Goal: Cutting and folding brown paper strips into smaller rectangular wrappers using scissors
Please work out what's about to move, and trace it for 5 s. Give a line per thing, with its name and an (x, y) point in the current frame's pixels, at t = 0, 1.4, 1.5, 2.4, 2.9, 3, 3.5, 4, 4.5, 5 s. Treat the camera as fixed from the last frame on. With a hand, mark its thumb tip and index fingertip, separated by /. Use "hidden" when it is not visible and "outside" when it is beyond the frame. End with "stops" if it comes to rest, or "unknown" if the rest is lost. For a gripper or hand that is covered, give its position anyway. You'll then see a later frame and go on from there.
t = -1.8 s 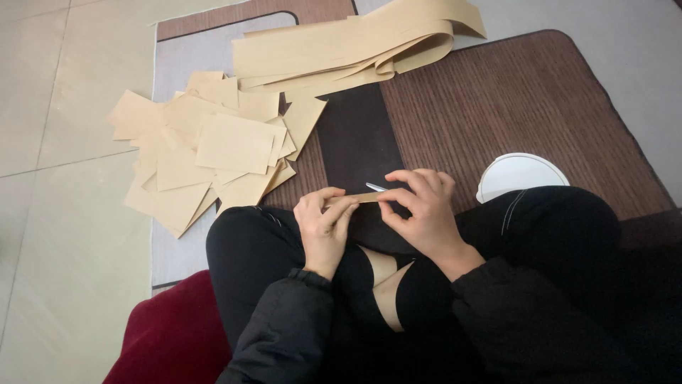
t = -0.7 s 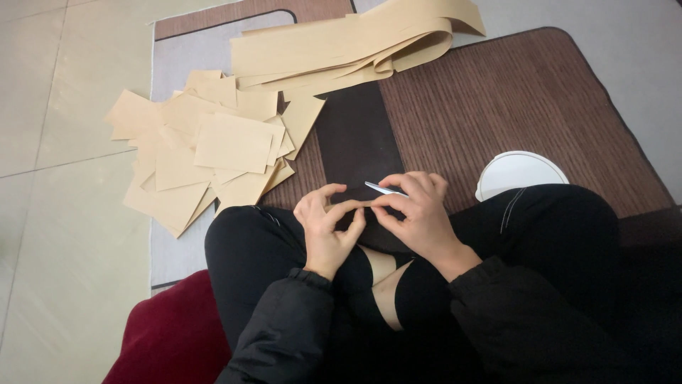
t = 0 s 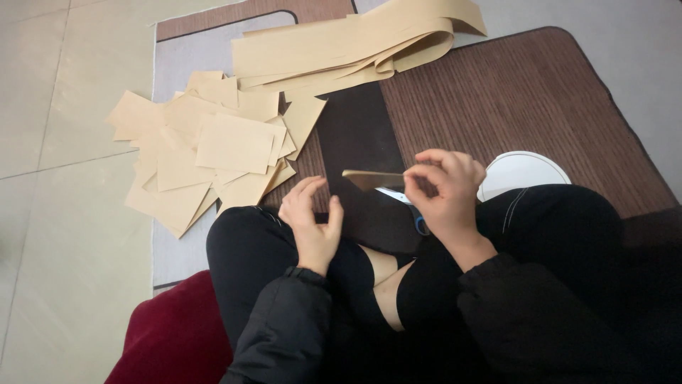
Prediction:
short brown paper piece: (374, 179) (380, 210) (380, 212) (383, 207) (355, 203) (349, 199) (338, 183) (329, 192) (314, 184) (315, 183)
scissors with black and blue handles: (407, 204) (407, 204) (407, 204) (407, 204) (407, 206) (407, 206) (407, 206) (388, 220) (367, 261) (367, 249)
left hand: (336, 198)/(328, 181) (359, 207)/(347, 185) (351, 203)/(349, 199) (366, 232)/(358, 183) (356, 211)/(386, 214) (349, 189)/(360, 203) (343, 201)/(337, 201) (350, 200)/(342, 198) (329, 194)/(325, 189) (329, 195)/(330, 191)
right hand: (407, 175)/(408, 177) (399, 188)/(399, 182) (402, 181)/(399, 171) (404, 183)/(392, 193) (418, 172)/(432, 185) (416, 174)/(430, 187) (425, 221)/(433, 210) (397, 232)/(412, 212) (377, 290)/(373, 259) (369, 263)/(362, 253)

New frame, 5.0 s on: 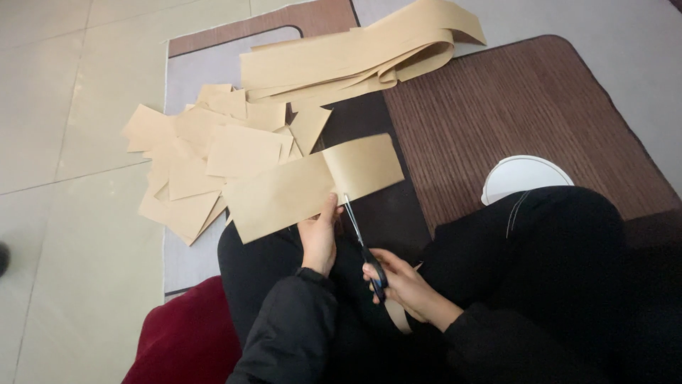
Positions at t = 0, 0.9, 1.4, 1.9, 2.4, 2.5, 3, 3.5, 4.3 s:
short brown paper piece: (317, 187) (340, 193) (339, 194) (339, 193) (336, 192) (335, 193) (331, 193) (324, 196) (351, 197)
scissors with black and blue handles: (364, 250) (368, 236) (367, 236) (367, 236) (366, 236) (366, 236) (366, 236) (361, 240) (372, 231)
left hand: (330, 198)/(331, 195) (358, 203)/(350, 201) (357, 203)/(348, 201) (357, 205)/(350, 203) (356, 204)/(349, 202) (357, 203)/(349, 200) (356, 203)/(350, 203) (334, 198)/(329, 189) (356, 209)/(350, 199)
right hand: (369, 265)/(363, 256) (371, 247)/(368, 241) (371, 247)/(368, 240) (370, 248)/(368, 243) (369, 252)/(366, 244) (369, 251)/(366, 244) (367, 253)/(365, 245) (365, 256)/(362, 249) (375, 236)/(371, 247)

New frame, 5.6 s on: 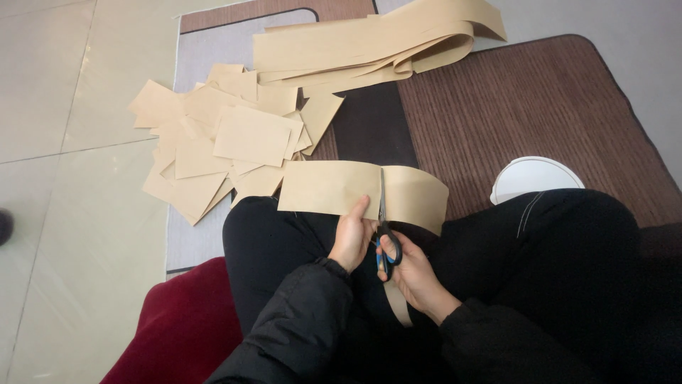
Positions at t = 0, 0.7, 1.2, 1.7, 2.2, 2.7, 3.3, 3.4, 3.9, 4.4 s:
short brown paper piece: (360, 190) (360, 192) (305, 185) (221, 161) (221, 118) stops
small brown paper rectangle: hidden hidden (395, 185) (295, 122) (257, 141) stops
scissors with black and blue handles: (383, 224) (384, 224) (371, 233) (396, 208) (404, 183) (379, 161) stops
long brown paper strip: (376, 38) (376, 38) (376, 38) (376, 38) (376, 38) (376, 38) (366, 45) (369, 47) (369, 44) (336, 56)
left hand: (364, 197)/(359, 191) (369, 199)/(365, 194) (348, 195)/(348, 186) (258, 145)/(271, 146) (303, 144)/(310, 142) (321, 141)/(327, 134) (332, 138)/(338, 136) (333, 140)/(340, 138) (331, 142)/(338, 138) (327, 142)/(337, 139)
right hand: (383, 233)/(379, 237) (384, 232)/(381, 239) (374, 255)/(370, 241) (407, 239)/(410, 211) (415, 200)/(423, 209) (371, 69)/(371, 66) (353, 64)/(344, 52) (350, 75)/(347, 56) (350, 66)/(350, 62) (357, 73)/(355, 70)

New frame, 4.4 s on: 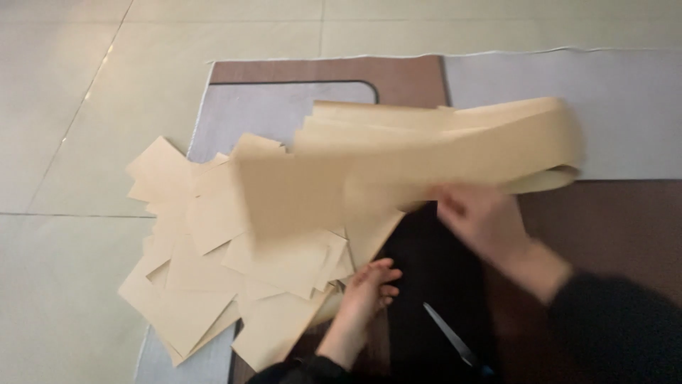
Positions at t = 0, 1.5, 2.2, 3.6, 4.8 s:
long brown paper strip: (421, 176) outside outside outside outside
left hand: (378, 270)/(389, 263) outside outside/(430, 378) outside outside
right hand: (445, 204)/(443, 199) outside outside outside outside

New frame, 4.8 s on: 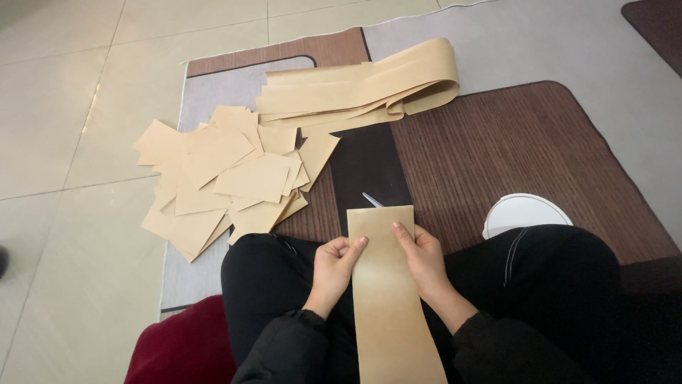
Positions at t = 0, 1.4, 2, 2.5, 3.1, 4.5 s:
long brown paper strip: (391, 295) (436, 229) (415, 207) (417, 208) (417, 209) (445, 197)
left hand: (361, 241)/(362, 251) (360, 266)/(357, 267) (308, 210)/(313, 208) (309, 211)/(309, 207) (308, 210)/(316, 213) (319, 213)/(322, 206)
right hand: (396, 223)/(397, 239) (535, 161)/(533, 159) (521, 166)/(518, 167) (523, 166)/(522, 169) (523, 165)/(519, 168) (536, 162)/(533, 164)

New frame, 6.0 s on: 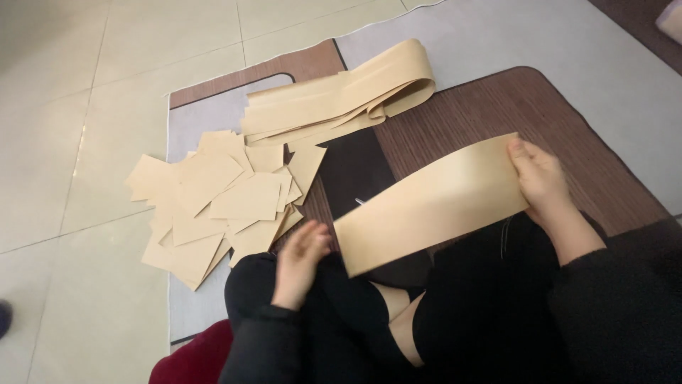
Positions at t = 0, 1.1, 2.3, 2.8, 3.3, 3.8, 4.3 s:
long brown paper strip: (432, 205) (401, 190) (391, 199) (387, 199) (388, 196) (391, 203) (386, 210)
left hand: (320, 240)/(314, 223) (346, 213)/(354, 206) (302, 236)/(309, 225) (295, 234)/(307, 232) (292, 231)/(311, 235) (305, 240)/(309, 230) (286, 233)/(299, 228)
right hand: (516, 142)/(508, 143) (507, 144)/(497, 145) (494, 150)/(486, 152) (494, 151)/(484, 154) (497, 150)/(488, 152) (494, 151)/(486, 153) (487, 153)/(479, 154)

